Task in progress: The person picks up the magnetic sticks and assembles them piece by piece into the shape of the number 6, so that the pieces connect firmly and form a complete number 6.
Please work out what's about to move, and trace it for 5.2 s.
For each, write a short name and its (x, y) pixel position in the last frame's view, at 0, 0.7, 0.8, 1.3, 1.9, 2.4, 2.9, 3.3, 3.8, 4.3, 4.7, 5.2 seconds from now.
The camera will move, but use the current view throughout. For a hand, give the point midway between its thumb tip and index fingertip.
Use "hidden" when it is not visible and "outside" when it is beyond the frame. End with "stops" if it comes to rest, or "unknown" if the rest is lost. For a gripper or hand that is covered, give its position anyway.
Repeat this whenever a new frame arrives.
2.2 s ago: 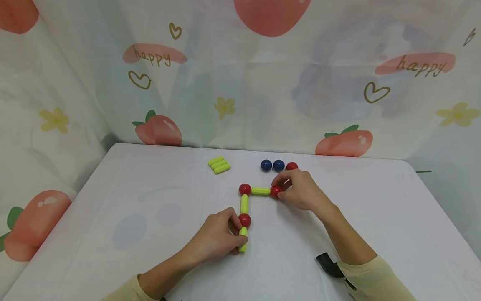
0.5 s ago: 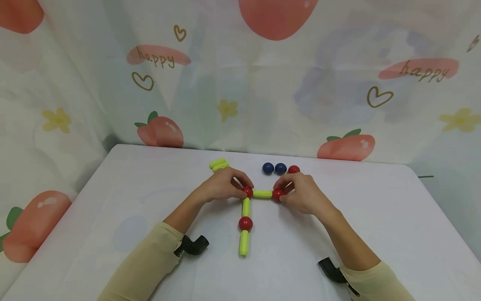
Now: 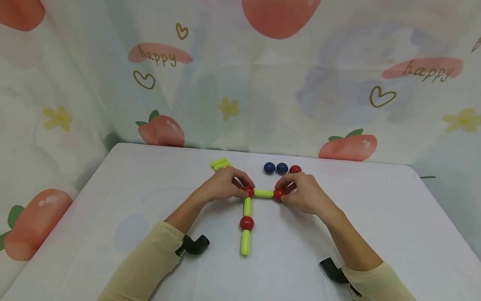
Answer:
red magnetic ball: (295, 170) (295, 170) (295, 170) (296, 171) (297, 176) (295, 180) (291, 191) (278, 205) (261, 231) (246, 264) (243, 272) (243, 272)
right hand: (286, 193) (299, 176) (302, 173) (302, 169) (303, 173) (302, 180) (298, 191) (285, 205) (268, 232) (253, 264) (248, 273) (247, 274)

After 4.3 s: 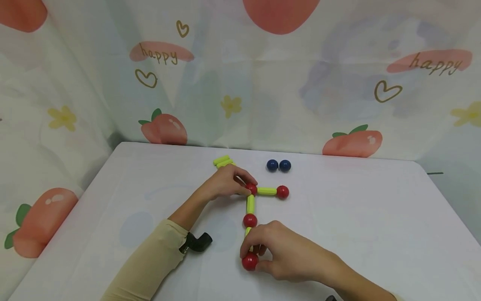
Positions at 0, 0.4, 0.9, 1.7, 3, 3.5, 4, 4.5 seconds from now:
right hand: (257, 262) (252, 271) (251, 271) (256, 265) (258, 256) (281, 195) (290, 189) (289, 190)

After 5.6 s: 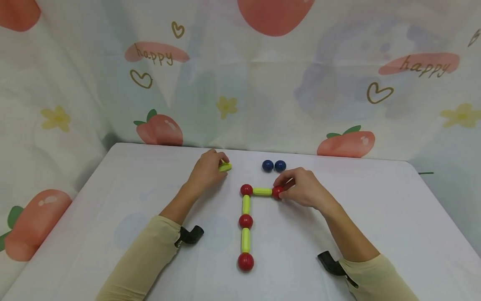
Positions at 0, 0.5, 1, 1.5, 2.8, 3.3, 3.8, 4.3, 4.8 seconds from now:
yellow-green magnetic stick: (224, 168) (224, 169) (226, 170) (236, 181) (265, 217) (265, 220) stops
left hand: (235, 168) (234, 168) (238, 169) (249, 180) (279, 217) (280, 220) (281, 222) (281, 222) (279, 218)

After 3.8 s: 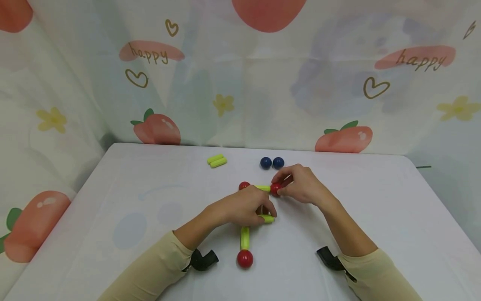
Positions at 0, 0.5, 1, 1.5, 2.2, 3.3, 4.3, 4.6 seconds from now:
yellow-green magnetic stick: (219, 162) (219, 162) (219, 162) (219, 162) (219, 162) (220, 163) (222, 167) (225, 170)
left hand: (279, 218) (279, 219) (278, 215) (264, 190) (236, 163) (230, 163) (234, 166) (238, 169)

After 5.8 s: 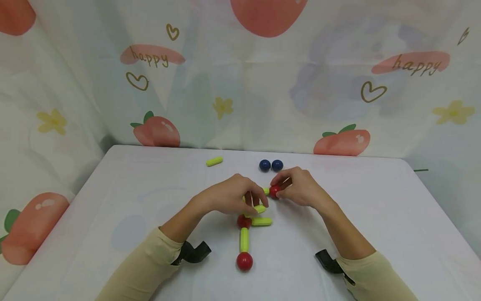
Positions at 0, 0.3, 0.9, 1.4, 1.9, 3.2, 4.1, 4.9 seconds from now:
yellow-green magnetic stick: (256, 210) (263, 220) (268, 247) (266, 259) (265, 261) stops
left hand: (270, 210) (276, 222) (282, 247) (282, 258) (281, 260) (278, 263) (266, 215) (257, 191)

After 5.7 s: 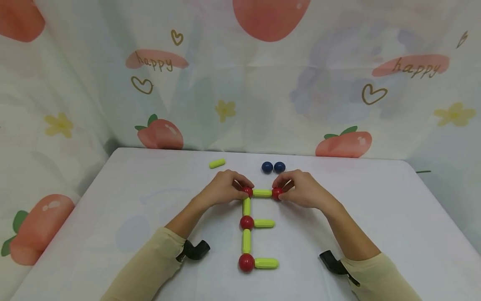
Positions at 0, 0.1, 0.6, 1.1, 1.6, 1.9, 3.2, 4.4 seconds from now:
blue magnetic ball: (280, 167) (280, 167) (280, 167) (280, 169) (287, 174) (289, 179) (281, 221) (281, 222)
right hand: (284, 192) (285, 191) (288, 167) (286, 168) (293, 173) (293, 179) (283, 224) (283, 225)

